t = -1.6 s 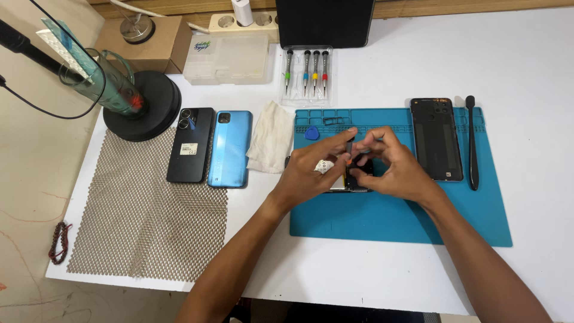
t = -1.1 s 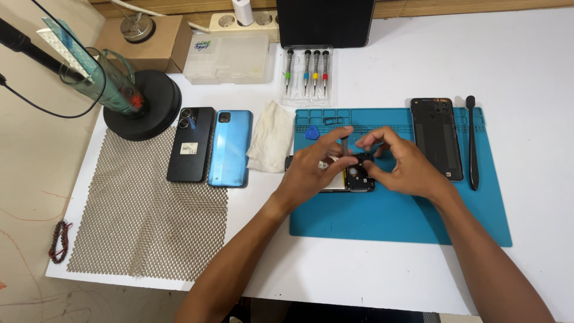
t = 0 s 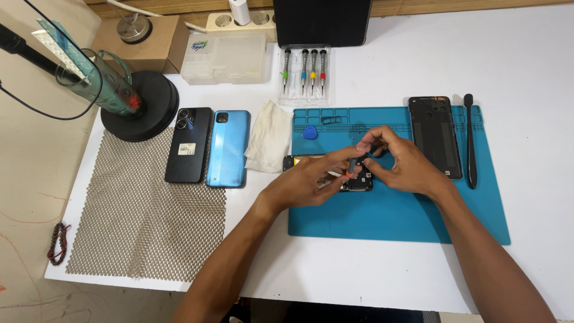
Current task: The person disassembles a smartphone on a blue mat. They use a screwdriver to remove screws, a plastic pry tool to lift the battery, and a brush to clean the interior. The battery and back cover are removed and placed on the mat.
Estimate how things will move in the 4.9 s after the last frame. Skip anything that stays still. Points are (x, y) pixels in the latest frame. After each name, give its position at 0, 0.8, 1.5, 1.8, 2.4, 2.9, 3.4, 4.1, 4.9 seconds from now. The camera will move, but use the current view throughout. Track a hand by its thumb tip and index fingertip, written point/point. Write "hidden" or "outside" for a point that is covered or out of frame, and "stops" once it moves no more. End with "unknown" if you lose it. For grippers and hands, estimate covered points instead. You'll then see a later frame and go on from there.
precision screwdriver with orange collar: (352, 167) (351, 164) (349, 162) (347, 160) (346, 159) (336, 146) (342, 153) (355, 179) (348, 169)
left hand: (347, 183)/(361, 148) (353, 178)/(360, 144) (348, 174)/(352, 148) (354, 173)/(358, 139) (349, 176)/(353, 137) (344, 161)/(330, 116) (350, 172)/(346, 126) (354, 192)/(369, 163) (345, 177)/(356, 152)
right hand: (364, 163)/(364, 143) (363, 183)/(354, 152) (349, 178)/(365, 154) (346, 181)/(362, 157) (358, 177)/(359, 158) (349, 196)/(347, 177) (354, 197)/(351, 175) (356, 196)/(352, 174) (356, 182)/(369, 166)

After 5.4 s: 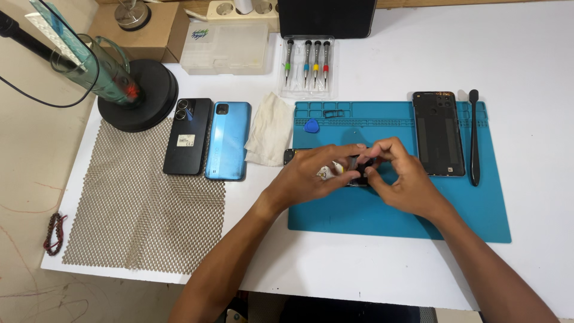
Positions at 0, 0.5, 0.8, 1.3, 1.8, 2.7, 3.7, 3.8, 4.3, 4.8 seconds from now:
precision screwdriver with orange collar: (352, 164) (352, 155) (345, 137) (362, 141) (367, 144) (366, 141) (357, 139) stops
left hand: (356, 178)/(363, 147) (356, 175)/(358, 132) (356, 155)/(339, 113) (368, 155)/(366, 116) (378, 161)/(376, 123) (370, 155)/(370, 121) (369, 154)/(361, 113) (369, 155)/(361, 116) (364, 154)/(356, 111) (370, 158)/(358, 111)
right hand: (368, 172)/(370, 156) (375, 159)/(379, 147) (374, 160)/(376, 143) (376, 165)/(378, 144) (376, 165)/(377, 144) (373, 157)/(396, 141) (360, 164)/(378, 144) (363, 158)/(378, 143) (365, 159)/(381, 145) (380, 147)/(389, 136)

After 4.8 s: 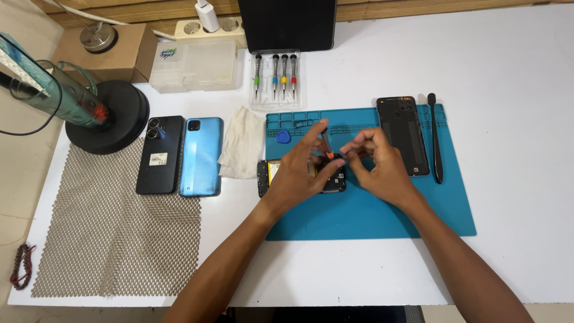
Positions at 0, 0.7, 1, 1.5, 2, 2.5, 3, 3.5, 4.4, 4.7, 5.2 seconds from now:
precision screwdriver with orange collar: (327, 146) (325, 134) (338, 137) (339, 131) (340, 131) (336, 133) (338, 126) (337, 134) (340, 133) (339, 132) (325, 127)
left hand: (340, 165)/(323, 121) (332, 149)/(314, 112) (341, 152)/(341, 115) (349, 148)/(345, 107) (341, 147)/(344, 108) (347, 147)/(341, 109) (343, 142)/(340, 102) (346, 142)/(343, 110) (347, 151)/(345, 111) (348, 148)/(342, 107) (338, 145)/(318, 101)
right hand: (349, 153)/(356, 142) (352, 156)/(355, 142) (352, 157)/(354, 142) (348, 155)/(353, 137) (344, 164)/(353, 139) (339, 166)/(352, 140) (348, 163)/(355, 134) (347, 161)/(355, 135) (348, 165)/(353, 138) (349, 165)/(353, 137) (343, 168)/(349, 138)

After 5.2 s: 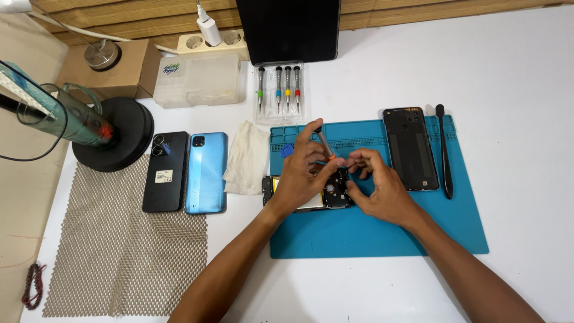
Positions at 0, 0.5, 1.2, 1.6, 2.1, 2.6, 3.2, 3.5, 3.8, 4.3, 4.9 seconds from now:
precision screwdriver with orange collar: (326, 146) (330, 148) (329, 147) (328, 146) (325, 145) (305, 138) (328, 158) (329, 157) (331, 159) (336, 161) (348, 174)
left hand: (340, 164)/(318, 120) (341, 166)/(322, 121) (339, 165)/(321, 120) (340, 165)/(322, 119) (338, 160)/(315, 117) (320, 150)/(288, 113) (340, 179)/(322, 132) (341, 175)/(324, 133) (341, 174)/(327, 133) (344, 181)/(330, 136) (346, 190)/(350, 151)
right hand: (346, 186)/(351, 156) (354, 171)/(363, 148) (352, 161)/(362, 143) (347, 163)/(357, 147) (347, 161)/(356, 148) (346, 158)/(355, 141) (360, 167)/(356, 145) (342, 217)/(347, 152) stops

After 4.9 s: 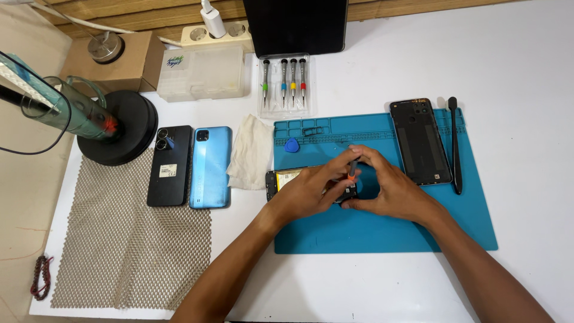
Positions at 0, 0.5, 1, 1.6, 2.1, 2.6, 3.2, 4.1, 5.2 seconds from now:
precision screwdriver with orange collar: (352, 170) (350, 170) (342, 165) (348, 169) (341, 156) (347, 155) (353, 158) (361, 157) (359, 162)
left hand: (351, 187)/(355, 147) (356, 186)/(353, 150) (349, 177)/(346, 144) (350, 183)/(350, 149) (350, 170)/(335, 131) (352, 173)/(345, 132) (368, 173)/(360, 133) (363, 175)/(367, 136) (361, 171)/(365, 147)
right hand: (344, 211)/(350, 146) (348, 199)/(353, 143) (347, 192)/(358, 156) (358, 186)/(361, 157) (369, 175)/(366, 147) (368, 177)/(365, 147) (356, 189)/(360, 149) (356, 176)/(379, 164) (354, 186)/(367, 164)

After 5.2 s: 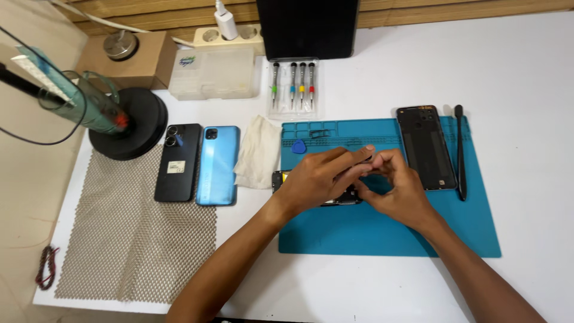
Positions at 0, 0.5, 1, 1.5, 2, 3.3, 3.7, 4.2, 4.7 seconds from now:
precision screwdriver with orange collar: (366, 161) (362, 159) (358, 165) (345, 152) (356, 170) (365, 176) (365, 175) (367, 175) (342, 156)
left hand: (367, 171)/(372, 147) (364, 181)/(367, 139) (369, 182)/(366, 143) (354, 175)/(338, 125) (361, 190)/(361, 142) (369, 191)/(371, 160) (369, 190)/(374, 160) (369, 191)/(376, 161) (350, 172)/(344, 135)
right hand: (358, 186)/(372, 165) (365, 180)/(379, 156) (362, 188)/(362, 150) (355, 206)/(361, 147) (358, 209)/(360, 146) (360, 194)/(372, 169) (369, 197)/(368, 162) (359, 200)/(362, 162) (370, 178)/(367, 152)

